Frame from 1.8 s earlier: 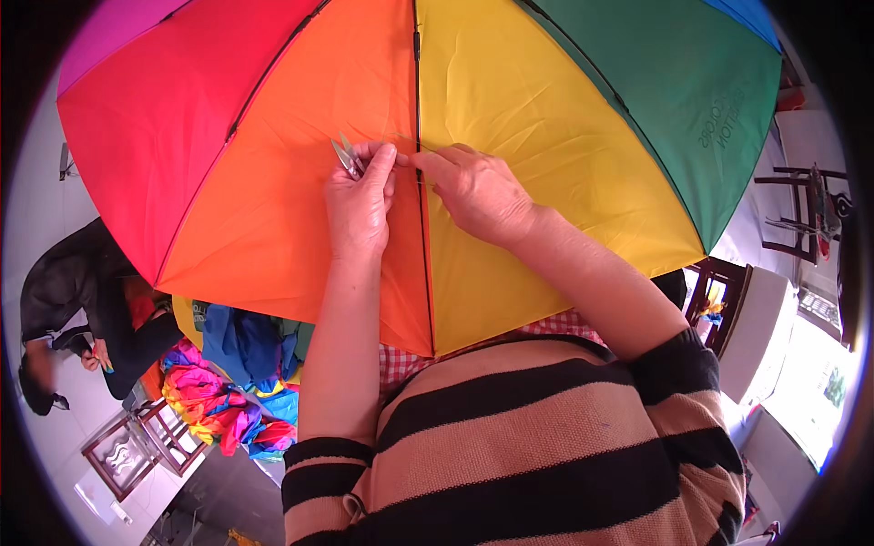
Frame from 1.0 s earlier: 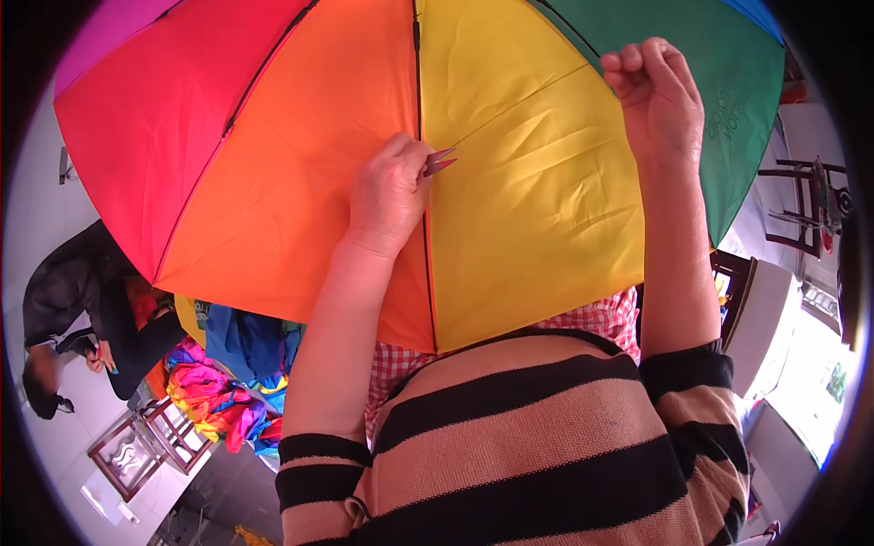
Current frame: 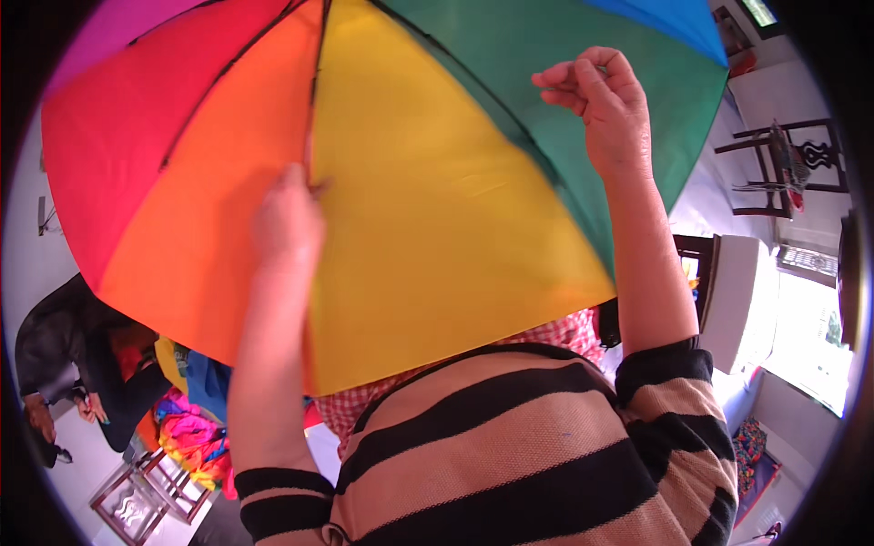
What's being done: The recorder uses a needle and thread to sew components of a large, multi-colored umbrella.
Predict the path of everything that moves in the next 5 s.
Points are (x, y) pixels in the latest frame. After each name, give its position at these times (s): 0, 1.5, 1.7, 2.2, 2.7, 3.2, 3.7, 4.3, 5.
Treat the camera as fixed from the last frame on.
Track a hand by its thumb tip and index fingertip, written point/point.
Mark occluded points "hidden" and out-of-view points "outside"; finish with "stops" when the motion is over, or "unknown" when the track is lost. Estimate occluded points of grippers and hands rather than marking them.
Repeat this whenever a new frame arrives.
rainbow umbrella: (389, 136) (334, 83) (333, 85) (338, 86) (327, 89) (334, 94) (331, 94) (316, 103) (324, 99)
metal thread snips: (317, 188) (321, 161) (318, 163) (282, 106) (257, 109) (279, 100) (296, 113) (293, 103) (280, 102)
sewing needle with thread: (601, 70) (336, 86) (334, 93) (321, 89) (332, 78) hidden hidden (341, 89) (338, 90)
left hand: (301, 189)/(294, 187) (337, 158)/(322, 126) (336, 158)/(319, 126) (308, 95)/(304, 89) (290, 96)/(289, 99) (315, 92)/(308, 94) (321, 97)/(304, 98) (302, 93)/(295, 89) (294, 100)/(289, 102)
right hand: (591, 58)/(580, 63) (360, 82)/(357, 78) (356, 95)/(352, 89) (334, 90)/(336, 83) (349, 82)/(342, 72) (342, 77)/(337, 67) (393, 93)/(395, 89) (363, 90)/(358, 85) (352, 86)/(348, 82)

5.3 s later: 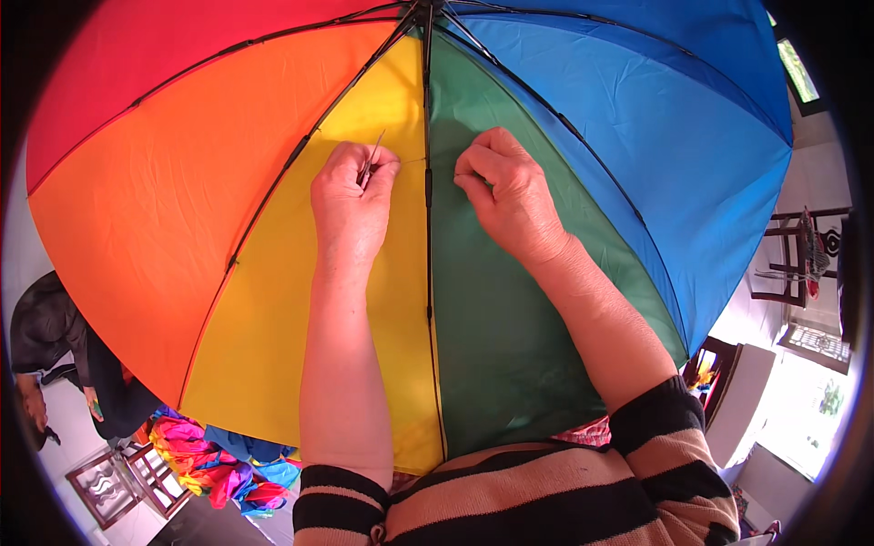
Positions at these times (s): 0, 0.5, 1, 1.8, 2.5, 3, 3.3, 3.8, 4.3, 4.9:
rainbow umbrella: (417, 177) (420, 185) (423, 179) (439, 176) (434, 156) (426, 175) (437, 175) (440, 186) (429, 225) (428, 248)
metal thread snips: (369, 164) (393, 161) (396, 158) (416, 170) (377, 86) (421, 136) (439, 151) (426, 149) (423, 280) (359, 305)
sewing needle with thread: (407, 161) (425, 157) (436, 153) (617, 101) (632, 100) (642, 99) (647, 99) (689, 148) (468, 335) (431, 308)
left hand: (388, 166)/(383, 172) (417, 161)/(411, 162) (416, 160)/(411, 158) (430, 171)/(427, 145) (427, 100)/(416, 110) (423, 147)/(414, 147) (433, 155)/(420, 155) (413, 168)/(404, 156) (423, 289)/(403, 285) (399, 308)/(403, 293)
right hand: (466, 178)/(468, 173) (470, 174)/(472, 172) (470, 190)/(481, 183) (617, 119)/(611, 121) (456, 170)/(449, 165) (523, 122)/(520, 124) (651, 93)/(643, 95) (673, 136)/(660, 137) (483, 329)/(482, 327) (453, 311)/(455, 307)

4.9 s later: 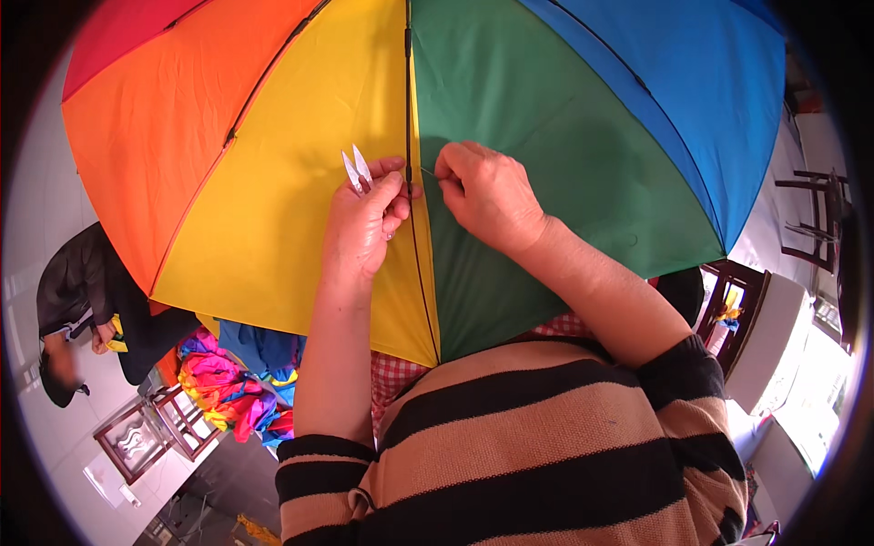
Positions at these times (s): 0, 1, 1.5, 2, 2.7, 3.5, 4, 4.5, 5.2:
rainbow umbrella: (423, 116) (389, 142) (392, 148) (411, 135) (415, 132) (392, 144) (399, 145) (397, 143) (419, 132)
metal thread snips: (358, 172) (367, 174) (377, 175) (367, 175) (367, 175) (367, 174) (371, 175) (374, 176) (409, 174)
sewing needle with thread: (429, 172) (436, 173) (433, 178) (452, 158) (425, 177) (435, 183) (434, 174) (442, 170) (553, 73)
left hand: (396, 171)/(403, 163) (390, 171)/(395, 178) (416, 174)/(418, 174) (402, 174)/(410, 170) (406, 172)/(410, 169) (392, 170)/(399, 178) (416, 172)/(420, 180) (415, 176)/(419, 184) (430, 184)/(400, 158)
right hand: (452, 176)/(453, 170) (463, 172)/(451, 163) (451, 163)/(445, 157) (469, 169)/(477, 170) (445, 173)/(444, 169) (476, 205)/(464, 180) (461, 150)/(450, 129) (477, 169)/(465, 168) (556, 96)/(549, 105)

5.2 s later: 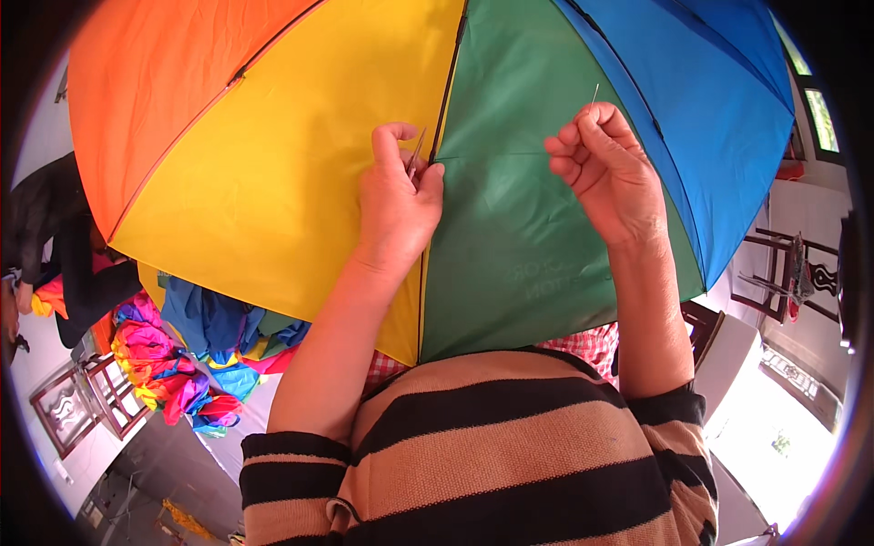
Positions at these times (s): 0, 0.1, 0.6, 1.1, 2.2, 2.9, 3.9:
rainbow umbrella: (437, 116) (438, 113) (452, 105) (439, 114) (470, 107) (474, 61) (466, 40)
metal thread snips: (415, 156) (419, 154) (377, 132) (444, 156) (435, 152) (473, 113) (435, 56)
sewing needle with thread: (595, 96) (613, 105) (429, 155) hidden (698, 128) (544, 124) hidden
left hand: (434, 171)/(410, 137) (430, 170)/(416, 141) (424, 136)/(422, 145) (438, 152)/(429, 156) (418, 159)/(410, 154) (468, 111)/(450, 91) (453, 61)/(440, 52)
right hand: (591, 117)/(583, 122) (609, 123)/(602, 128) (469, 180)/(467, 177) (500, 128)/(497, 139) (686, 113)/(678, 118) (531, 153)/(532, 157) (501, 78)/(501, 77)

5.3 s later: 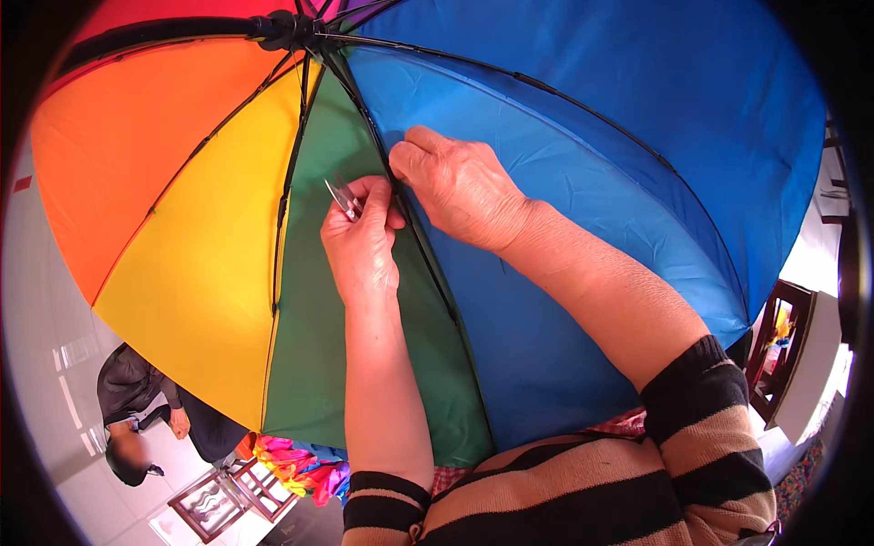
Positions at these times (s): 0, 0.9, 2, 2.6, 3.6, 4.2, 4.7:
metal thread snips: (344, 202) (345, 209) (371, 199) (344, 210) (367, 199) (361, 203) (385, 201)
sewing needle with thread: (393, 179) (408, 173) (395, 178) (384, 188) (410, 177) (405, 176) (442, 127)
left hand: (380, 182)/(380, 182) (376, 185)/(379, 186) (380, 181)/(377, 176) (373, 198)/(371, 199) (394, 188)/(389, 187) (393, 193)/(378, 182) (408, 190)/(376, 173)
right hand: (420, 178)/(412, 168) (423, 153)/(422, 152) (423, 172)/(417, 164) (455, 172)/(440, 157) (441, 188)/(430, 165) (425, 160)/(429, 155) (463, 126)/(462, 140)

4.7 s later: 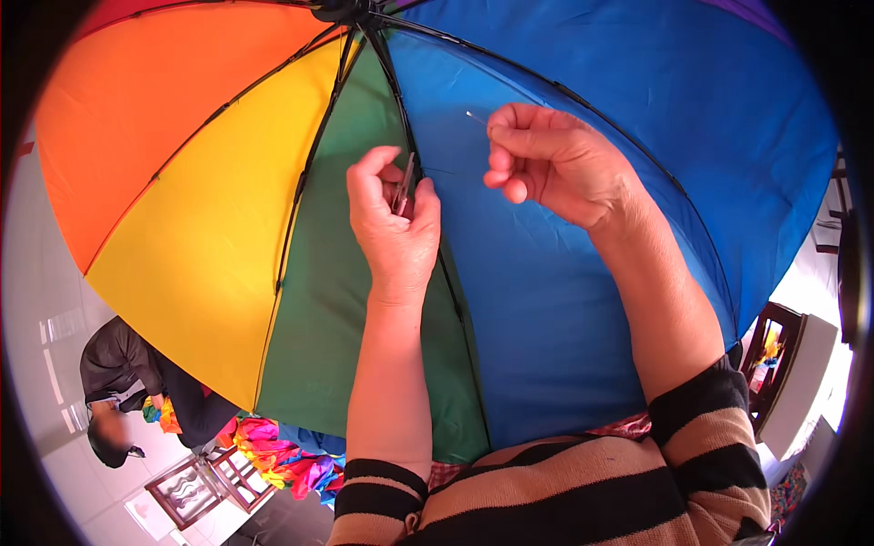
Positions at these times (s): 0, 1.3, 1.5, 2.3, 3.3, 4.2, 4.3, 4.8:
rainbow umbrella: (430, 171) (441, 180) (441, 184) (457, 178) (458, 244) (455, 264) stops
metal thread snips: (404, 187) (418, 161) (423, 156) (408, 159) (415, 300) (405, 309) (405, 309) (424, 302)
sewing needle with thread: (477, 119) (443, 128) (532, 65) (558, 67) (482, 295) (479, 288) (479, 299) (473, 309)
left hand: (428, 179)/(399, 158) (411, 160)/(411, 155) (413, 163)/(410, 156) (386, 170)/(380, 162) (453, 308)/(456, 300) (445, 315)/(451, 295) (446, 316)/(451, 296) (455, 305)/(458, 296)
right hand: (497, 121)/(494, 134) (467, 113)/(472, 112) (532, 55)/(538, 60) (537, 49)/(528, 61) (507, 298)/(506, 298) (503, 295)/(503, 293) (501, 298)/(501, 296) (488, 297)/(483, 300)

